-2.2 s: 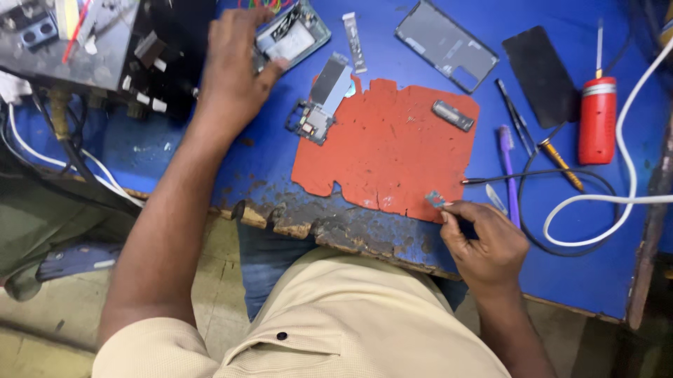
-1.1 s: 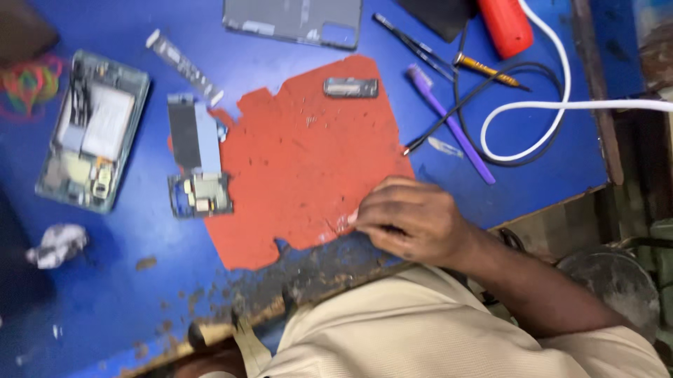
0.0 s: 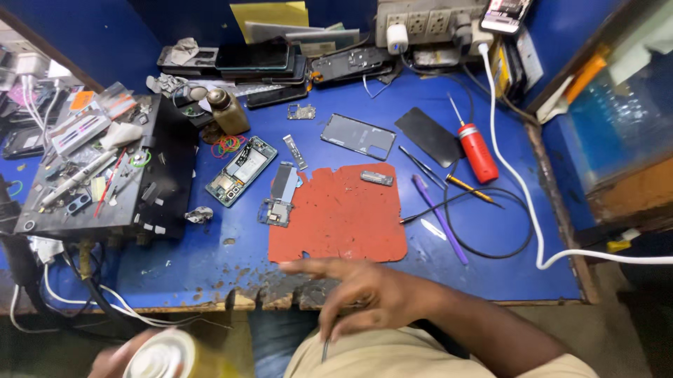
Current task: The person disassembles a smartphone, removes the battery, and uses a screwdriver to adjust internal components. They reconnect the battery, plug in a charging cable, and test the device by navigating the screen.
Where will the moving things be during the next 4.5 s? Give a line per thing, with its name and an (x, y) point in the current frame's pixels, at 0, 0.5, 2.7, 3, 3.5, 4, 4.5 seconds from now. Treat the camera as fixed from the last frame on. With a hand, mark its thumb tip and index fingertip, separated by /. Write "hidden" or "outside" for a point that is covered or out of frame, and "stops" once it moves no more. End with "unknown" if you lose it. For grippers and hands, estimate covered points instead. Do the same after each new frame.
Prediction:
small blue-green circuit board: (325, 349) (374, 224) (214, 246) stops
yellow spray can: (184, 365) (390, 190) (343, 79) stops
smartphone with lit screen: hidden hidden hidden (279, 113) (338, 149) (369, 131) (373, 118)
left hand: (200, 322)/(145, 292) (367, 246)/(353, 200) unknown
right hand: (337, 332)/(330, 327) (375, 226)/(376, 216) (374, 128)/(389, 86) (367, 150)/(348, 114) (365, 148)/(342, 140) (368, 146)/(363, 129) (391, 122)/(370, 118)

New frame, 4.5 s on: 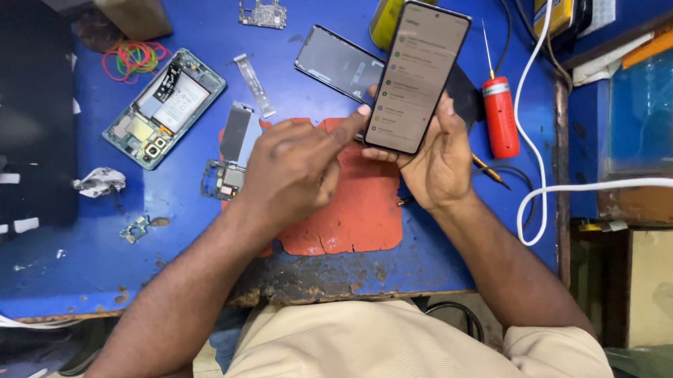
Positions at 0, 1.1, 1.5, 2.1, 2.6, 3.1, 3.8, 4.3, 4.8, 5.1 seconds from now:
smartphone with lit screen: (416, 78) (425, 70) (428, 70) (419, 77) (397, 85) (401, 83) (402, 83) (405, 84) (506, 60) (608, 93)
left hand: (329, 156)/(363, 105) (322, 163)/(361, 90) (322, 163)/(359, 90) (331, 173)/(372, 118) (316, 157)/(342, 87) (325, 175)/(347, 124) (326, 174)/(345, 123) (329, 169)/(347, 133) (371, 169)/(422, 112) (444, 172)/(508, 122)
right hand: (454, 98)/(406, 73) (472, 97)/(418, 62) (474, 98)/(419, 62) (459, 107)/(410, 69) (442, 109)/(393, 81) (439, 114)/(396, 72) (438, 116)/(395, 74) (388, 163)/(400, 77) (441, 154)/(504, 49) (522, 169)/(604, 76)

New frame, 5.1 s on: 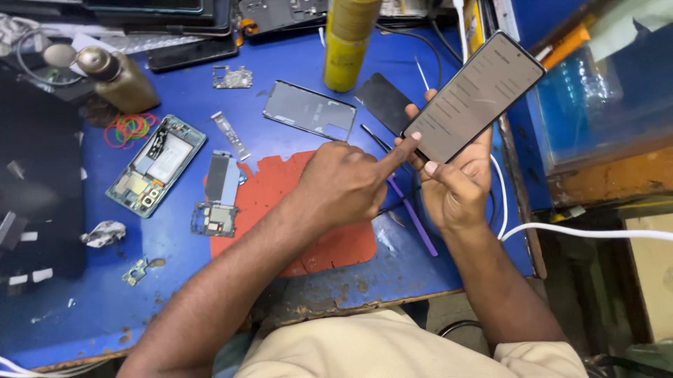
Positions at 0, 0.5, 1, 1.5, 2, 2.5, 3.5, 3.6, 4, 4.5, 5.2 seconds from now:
smartphone with lit screen: (473, 101) (478, 101) (476, 99) (474, 100) (469, 100) (465, 102) (460, 104) (461, 103) (462, 101) (458, 103) (452, 104)
left hand: (377, 179)/(412, 133) (384, 170)/(418, 123) (383, 172)/(409, 140) (382, 168)/(401, 144) (380, 173)/(409, 136) (379, 173)/(409, 132) (383, 180)/(413, 144) (383, 180)/(413, 143) (383, 177)/(401, 156) (378, 174)/(410, 132) (369, 172)/(396, 136)
right hand: (427, 167)/(472, 89) (430, 169)/(481, 94) (429, 163)/(475, 92) (430, 163)/(473, 92) (426, 164)/(465, 94) (423, 168)/(459, 95) (422, 171)/(454, 95) (422, 171)/(456, 97) (425, 170)/(457, 96) (421, 173)/(453, 99) (416, 172)/(447, 100)

